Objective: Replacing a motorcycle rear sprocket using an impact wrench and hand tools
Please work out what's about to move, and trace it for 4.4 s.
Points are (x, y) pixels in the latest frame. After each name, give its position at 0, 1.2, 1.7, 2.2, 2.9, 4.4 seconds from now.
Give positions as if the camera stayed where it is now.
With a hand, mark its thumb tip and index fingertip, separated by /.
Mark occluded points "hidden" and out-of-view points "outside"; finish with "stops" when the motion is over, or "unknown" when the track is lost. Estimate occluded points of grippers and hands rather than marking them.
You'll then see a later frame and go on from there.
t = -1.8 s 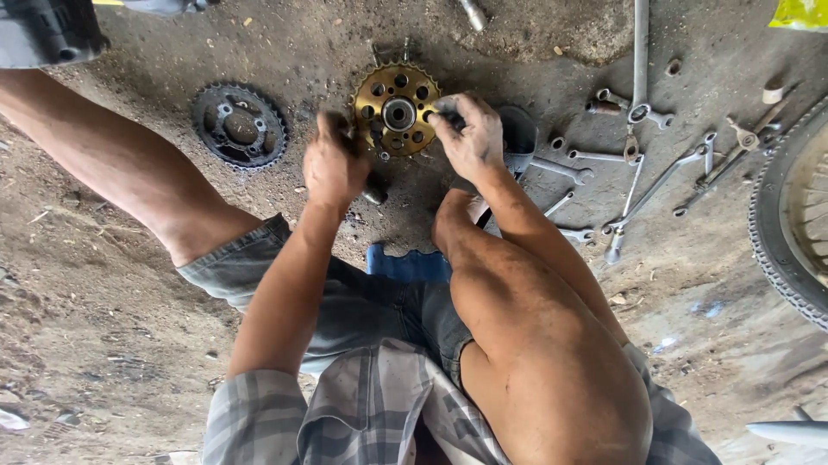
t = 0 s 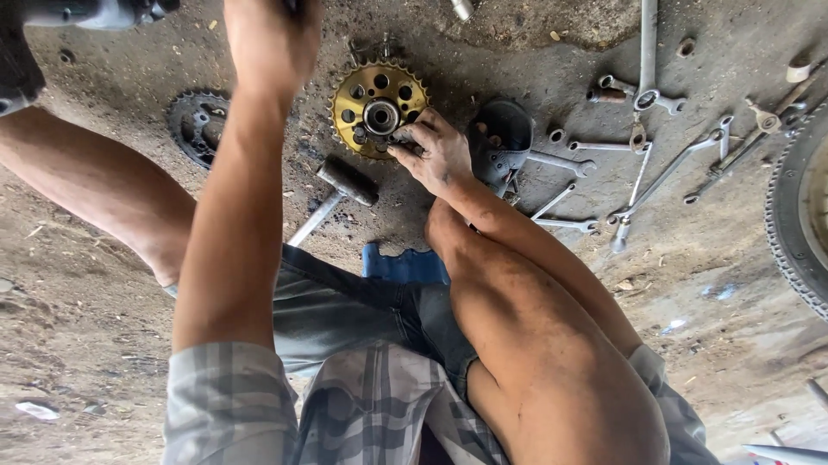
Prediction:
gold sprocket on hub: (380, 111) (382, 105) (383, 101) (383, 105) (383, 106) (383, 131)
left hand: (300, 3)/(314, 24) (403, 148)/(394, 142) (399, 148)/(390, 140) (383, 154)/(381, 143) (390, 142)/(379, 136) (366, 76)/(362, 78)
right hand: (393, 147)/(401, 136) (401, 141)/(401, 131) (400, 140)/(402, 129) (405, 142)/(409, 128) (420, 119)/(429, 85) (405, 78)/(408, 74)

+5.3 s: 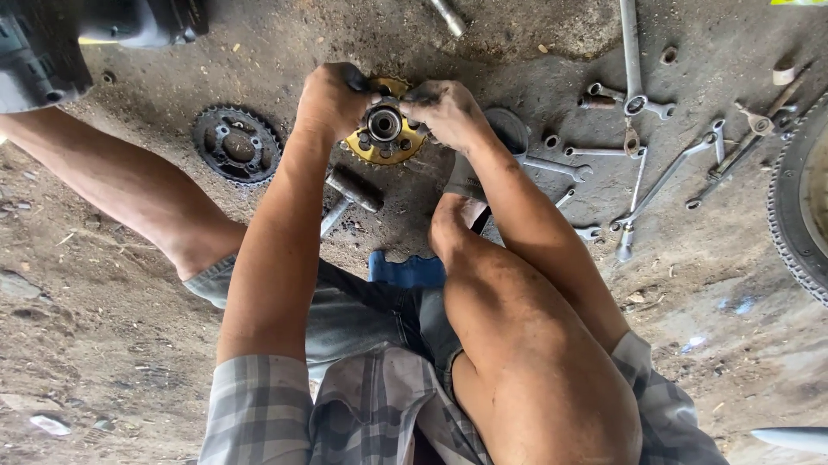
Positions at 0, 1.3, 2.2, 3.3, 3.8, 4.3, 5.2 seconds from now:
gold sprocket on hub: (384, 123) (385, 114) (384, 118) (383, 116) (387, 106) stops
cordless impact wrench: (49, 49) (49, 49) (49, 49) (49, 49) (49, 49) outside (321, 210)
left hand: (373, 94)/(369, 92) (376, 102)/(370, 89) (365, 98)/(358, 85) (366, 146)/(354, 145) (322, 132)/(306, 117) (90, 50)/(38, 33) (329, 199)/(321, 181)
right hand: (406, 112)/(405, 105) (399, 113)/(422, 105) (396, 114)/(417, 91) (420, 121)/(427, 118) (433, 98)/(454, 82) (447, 112)/(472, 65) (377, 150)/(346, 156)

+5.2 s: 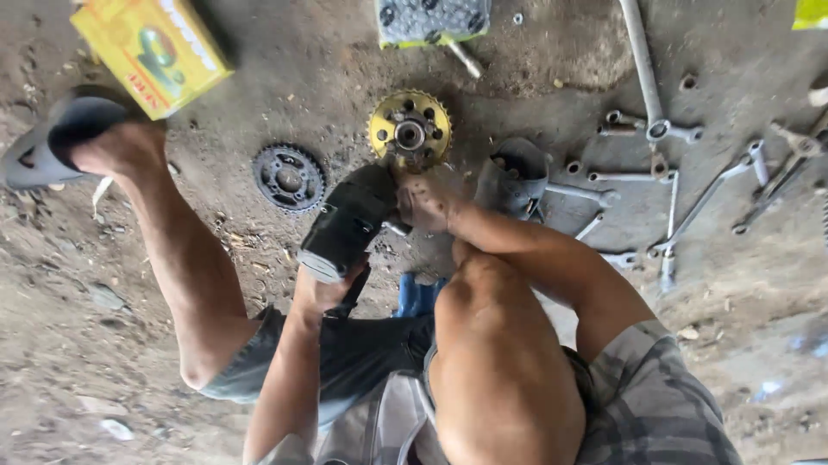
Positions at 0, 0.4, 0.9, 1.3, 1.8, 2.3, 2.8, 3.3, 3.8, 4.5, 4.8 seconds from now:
gold sprocket on hub: (409, 130) (409, 130) (408, 112) (406, 96) (396, 102) (394, 112) (387, 114) (380, 117) (385, 114) (384, 131) (384, 132)
cordless impact wrench: (347, 226) (354, 173) (365, 162) (364, 165) (356, 161) (314, 172) (392, 161) (409, 166) (404, 170) (345, 164) (359, 154)
left hand: (355, 215)/(347, 199) (361, 213)/(365, 183) (356, 206)/(356, 194) (355, 208)/(355, 189) (365, 206)/(363, 182) (350, 227)/(355, 218) (403, 213)/(399, 174) (404, 215)/(390, 180) (383, 210)/(385, 191) (360, 213)/(356, 198) (364, 206)/(365, 189)
right hand: (401, 166)/(371, 172) (392, 153)/(373, 151) (430, 81)/(449, 74) (425, 74)/(440, 64) (423, 80)/(437, 73) (426, 89)/(442, 77) (404, 91)/(419, 74) (402, 91)/(415, 90) (406, 87)/(419, 73) (421, 94)/(404, 90) (405, 95)/(399, 94)

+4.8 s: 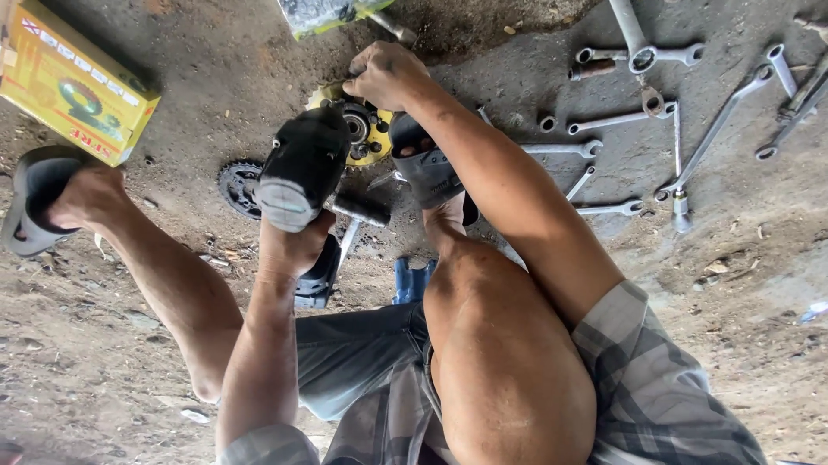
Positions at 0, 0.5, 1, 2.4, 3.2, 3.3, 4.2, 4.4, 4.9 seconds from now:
gold sprocket on hub: (356, 124) (358, 110) (356, 106) (347, 111) (349, 102) (350, 103) (351, 104) (351, 112) (357, 109)
cordless impact wrench: (304, 171) (315, 138) (313, 130) (305, 184) (318, 175) (322, 175) (283, 201) (278, 168) (301, 143)
left hand: (328, 217)/(324, 201) (314, 194)/(313, 165) (324, 192)/(320, 154) (329, 234)/(326, 215) (339, 219)/(330, 193) (343, 219)/(330, 191) (339, 239)/(336, 226) (323, 216)/(324, 205) (318, 202)/(311, 169)
right hand: (364, 81)/(359, 81) (351, 65)/(358, 63) (350, 64)/(361, 60) (330, 66)/(334, 42) (331, 52)/(336, 36) (331, 52)/(337, 39) (336, 59)/(344, 37) stops

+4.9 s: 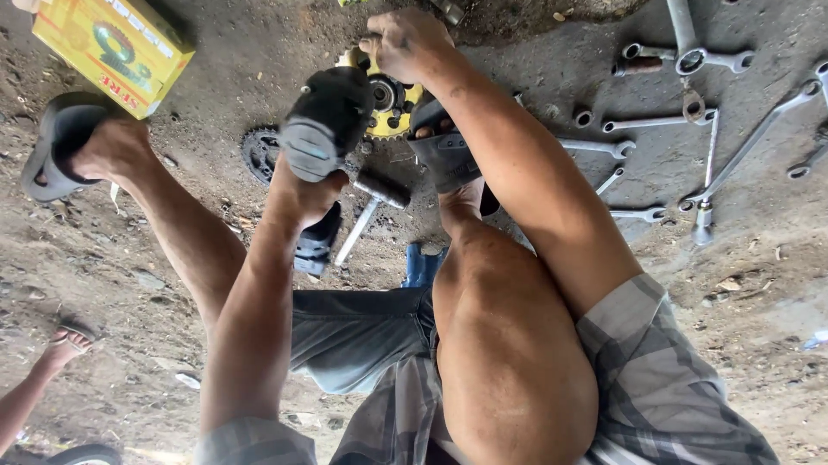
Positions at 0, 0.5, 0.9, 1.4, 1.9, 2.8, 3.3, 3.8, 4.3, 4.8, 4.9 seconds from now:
gold sprocket on hub: (383, 93) (377, 87) (374, 87) (361, 71) (364, 83) (371, 76) (375, 77) (374, 86) (367, 83) stops
cordless impact wrench: (325, 123) (317, 115) (305, 151) (319, 165) (334, 165) (367, 148) (326, 198) (316, 166) (317, 144) (318, 135) (316, 134)
left hand: (337, 184)/(333, 151) (340, 171)/(336, 141) (354, 193)/(365, 189) (355, 217)/(354, 205) (366, 216)/(364, 208) (377, 197)/(369, 167) (373, 239)/(379, 230) (350, 218)/(349, 217) (317, 198)/(312, 155) (325, 190)/(318, 149) (332, 188)/(320, 154)
right hand: (363, 42)/(372, 21) (374, 34)/(369, 31) (381, 34)/(383, 16) (406, 65)/(427, 45) (367, 35)/(375, 11) (382, 36)/(379, 35) (378, 31)/(388, 11) (375, 36)/(385, 16) (372, 32)/(385, 28) (383, 22)/(388, 17) (370, 26)/(379, 14)

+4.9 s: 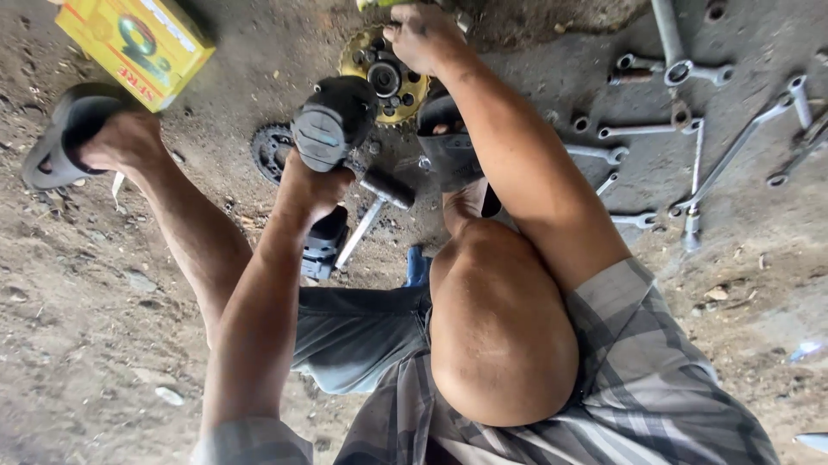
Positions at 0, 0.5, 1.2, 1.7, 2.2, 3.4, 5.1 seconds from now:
gold sprocket on hub: (384, 76) (382, 92) (390, 92) (382, 93) (365, 90) (369, 79) (340, 64)
cordless impact wrench: (333, 124) (307, 139) (327, 120) (323, 112) (324, 157) (372, 148) (152, 30)
left hand: (345, 177)/(335, 143) (352, 198)/(356, 196) (335, 174)/(315, 126) (344, 171)/(339, 134) (363, 204)/(362, 192) (374, 202)/(371, 178) outside
right hand: (390, 26)/(397, 16) (377, 45)/(383, 51) (382, 43)/(379, 50) (369, 46)/(386, 50) (398, 90)/(414, 87) (337, 39)/(358, 19) (382, 126)/(384, 110)

